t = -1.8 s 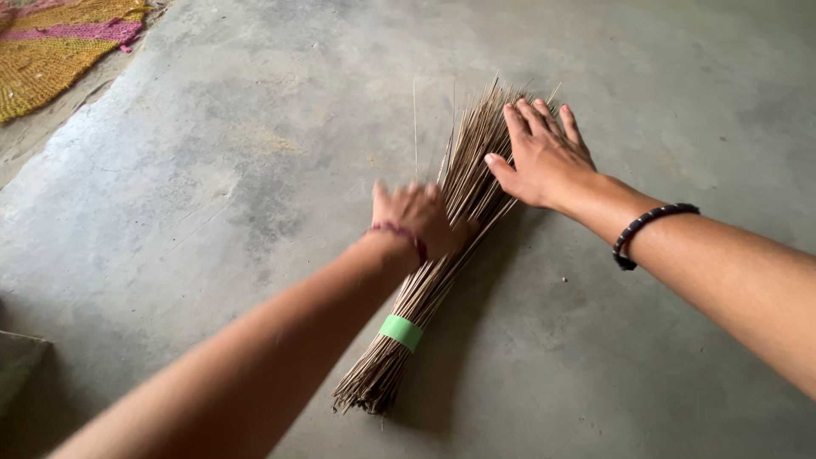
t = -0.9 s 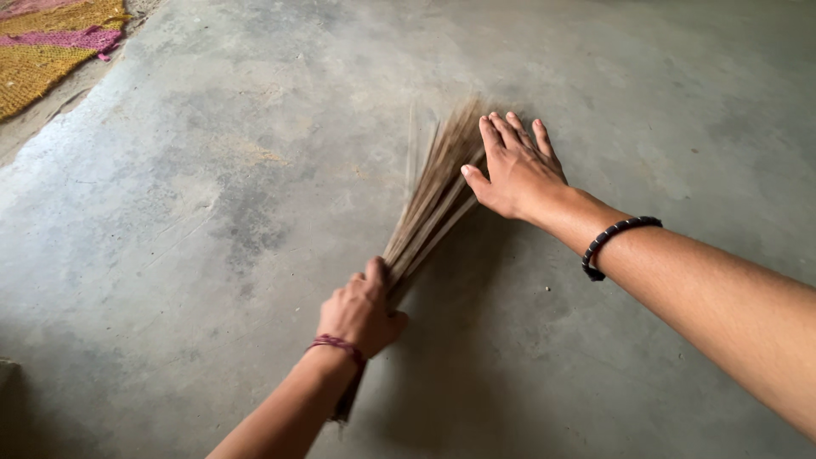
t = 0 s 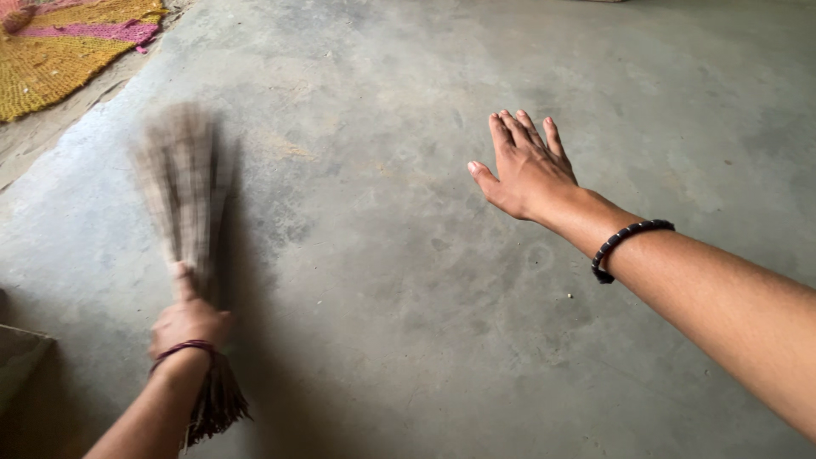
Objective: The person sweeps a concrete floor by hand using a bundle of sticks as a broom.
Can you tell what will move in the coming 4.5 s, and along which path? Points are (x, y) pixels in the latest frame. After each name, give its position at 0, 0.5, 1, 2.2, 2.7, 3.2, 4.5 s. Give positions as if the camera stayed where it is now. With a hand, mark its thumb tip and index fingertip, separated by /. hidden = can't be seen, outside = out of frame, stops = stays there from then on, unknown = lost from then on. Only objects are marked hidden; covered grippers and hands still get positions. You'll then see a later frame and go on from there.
stick broom with green band: (195, 265) (285, 240) (250, 252) (356, 266) (196, 244) (402, 291) (293, 201)
left hand: (222, 315)/(170, 263) (281, 308)/(259, 238) (259, 319)/(238, 252) (336, 352)/(337, 275) (223, 293)/(183, 232) (353, 370)/(374, 301) (318, 246)/(288, 180)
right hand: (476, 168)/(499, 115) (480, 166)/(503, 112) (488, 161)/(512, 109) (490, 162)/(511, 108) (495, 165)/(518, 114) (527, 163)/(554, 109) (594, 148)/(629, 92)

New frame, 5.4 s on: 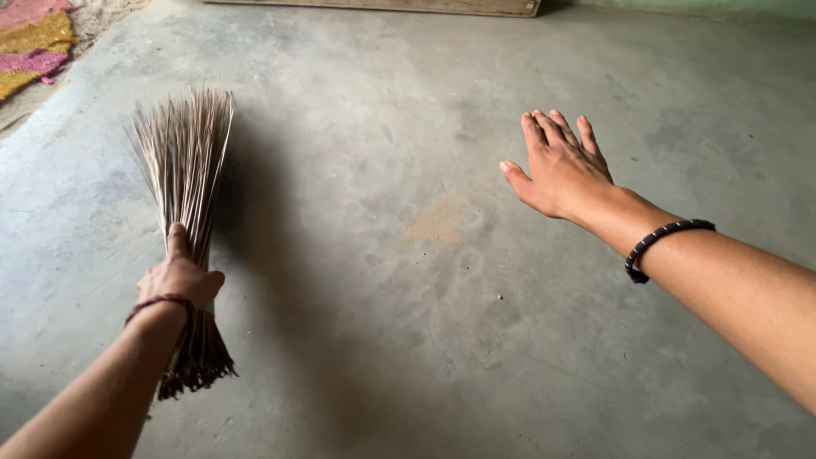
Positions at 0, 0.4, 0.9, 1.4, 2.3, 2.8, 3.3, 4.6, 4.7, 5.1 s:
stick broom with green band: (189, 236) (359, 264) (214, 242) (422, 287) (447, 345) (174, 298) (402, 318) (180, 226) (174, 232) (365, 240)
left hand: (215, 280)/(173, 220) (337, 339)/(347, 266) (234, 297)/(200, 229) (384, 360)/(407, 292) (402, 430)/(420, 355) (211, 355)/(156, 296) (362, 397)/(379, 319) (217, 257)/(165, 204) (210, 259)/(159, 211) (340, 306)/(356, 240)
right hand: (510, 167)/(532, 114) (528, 195)/(546, 143) (552, 208)/(568, 158) (549, 183)/(570, 129) (545, 168)/(568, 109) (556, 161)/(579, 105) (558, 161)/(584, 101) (544, 176)/(574, 123) (542, 182)/(570, 132) (514, 191)/(540, 142)

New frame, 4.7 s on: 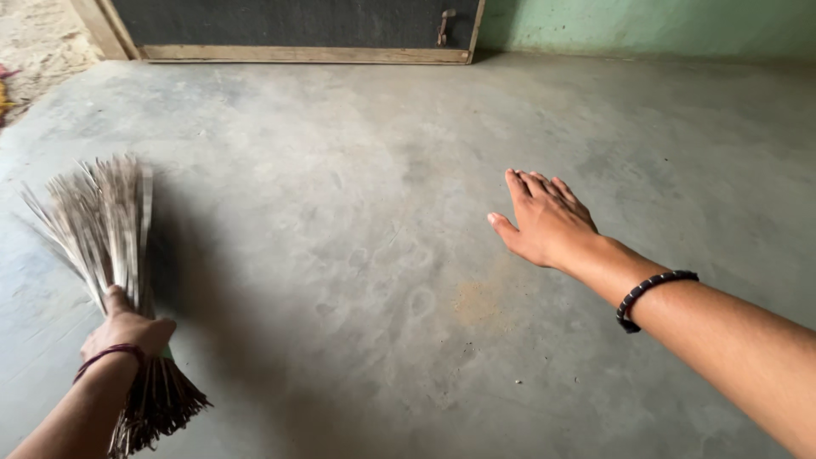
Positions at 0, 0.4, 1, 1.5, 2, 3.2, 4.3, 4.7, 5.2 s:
stick broom with green band: (127, 300) (333, 286) (161, 249) (412, 239) (311, 251) (372, 256) (181, 219) (260, 211) (314, 192)
left hand: (169, 324)/(109, 279) (313, 357)/(325, 287) (199, 271)/(157, 235) (401, 282)/(392, 258) (324, 292)/(303, 228) (365, 302)/(371, 244) (196, 250)/(184, 214) (266, 253)/(254, 193) (319, 213)/(316, 195)
right hand: (495, 218)/(514, 171) (471, 228)/(489, 181) (474, 219)/(495, 176) (493, 221)/(517, 177) (546, 219)/(572, 172) (514, 233)/(539, 189) (481, 244)/(501, 200) (480, 250)/(500, 206) (482, 249)/(504, 208)

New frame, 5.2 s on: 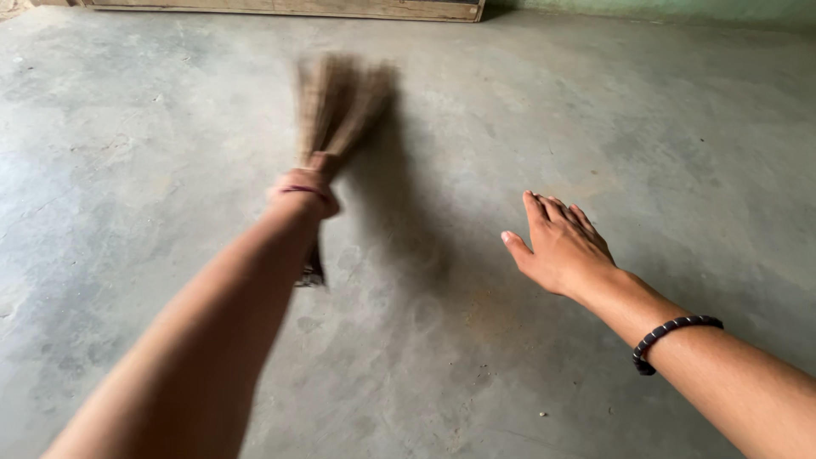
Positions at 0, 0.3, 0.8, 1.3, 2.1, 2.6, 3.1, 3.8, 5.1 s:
stick broom with green band: (324, 163) (420, 215) (296, 209) (473, 274) (510, 328) (307, 326) (512, 337) (447, 358) (496, 293)
left hand: (329, 187)/(325, 167) (403, 261)/(419, 203) (313, 251)/(288, 182) (461, 327)/(474, 256) (496, 397)/(504, 319) (321, 407)/(292, 332) (495, 424)/(497, 333) (409, 412)/(429, 381) (472, 358)/(491, 278)
right hand: (510, 236)/(535, 192) (523, 233)/(546, 186) (571, 205)/(602, 156) (584, 196)/(618, 145) (615, 191)/(648, 140) (621, 189)/(653, 142) (620, 197)/(654, 149) (624, 190)/(658, 145) (631, 207)/(667, 165)

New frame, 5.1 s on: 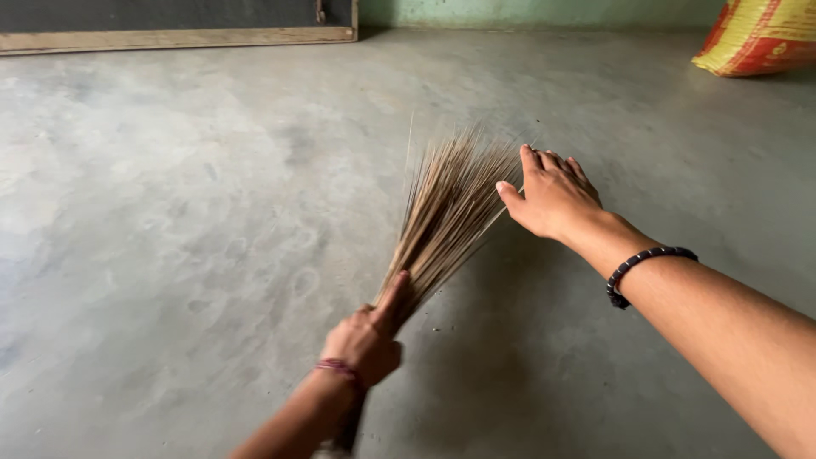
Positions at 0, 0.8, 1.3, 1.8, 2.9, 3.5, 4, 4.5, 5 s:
stick broom with green band: (404, 283) (342, 307) (425, 336) (451, 317) (439, 315) (312, 260) (322, 242) (322, 217) (337, 202)
left hand: (389, 347)/(398, 270) (296, 374)/(334, 322) (383, 372)/(421, 321) (421, 354)/(457, 302) (416, 374)/(431, 297) (334, 301)/(308, 244) (343, 282)/(314, 216) (340, 252)/(319, 203) (339, 248)/(330, 184)
right hand: (505, 186)/(531, 145) (512, 174)/(542, 137) (512, 178)/(540, 141) (511, 184)/(539, 148) (479, 178)/(508, 143) (512, 186)/(541, 150) (534, 197)/(561, 163) (524, 204)/(549, 166) (525, 202)/(549, 165)

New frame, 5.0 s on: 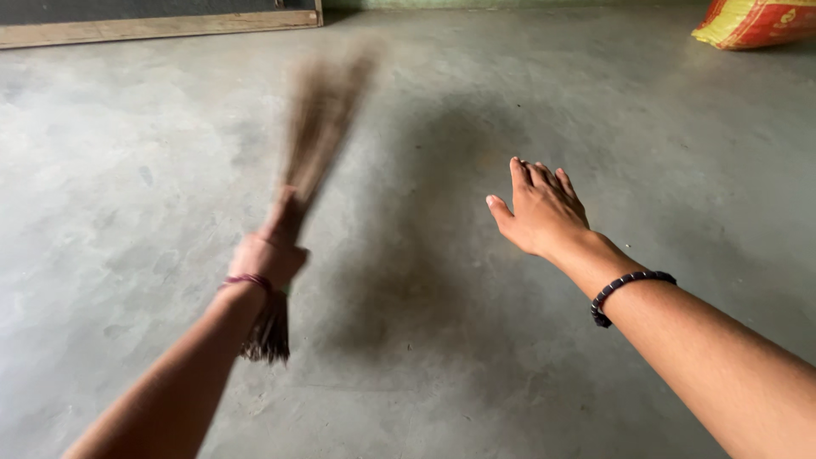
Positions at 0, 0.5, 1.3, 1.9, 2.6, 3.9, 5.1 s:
stick broom with green band: (293, 204) (366, 217) (375, 298) (428, 325) (459, 366) (504, 327) (564, 336)
left hand: (298, 254)/(285, 185) (355, 263)/(359, 209) (380, 359)/(370, 290) (404, 403)/(420, 321) (413, 401)/(452, 358) (473, 383)/(499, 315) (514, 369)/(553, 331)
right hand: (494, 199)/(521, 157) (499, 202)/(527, 162) (558, 195)/(588, 150) (627, 239)/(661, 193) (679, 243)/(709, 200) (718, 265)/(745, 220) (752, 275)/(778, 230)

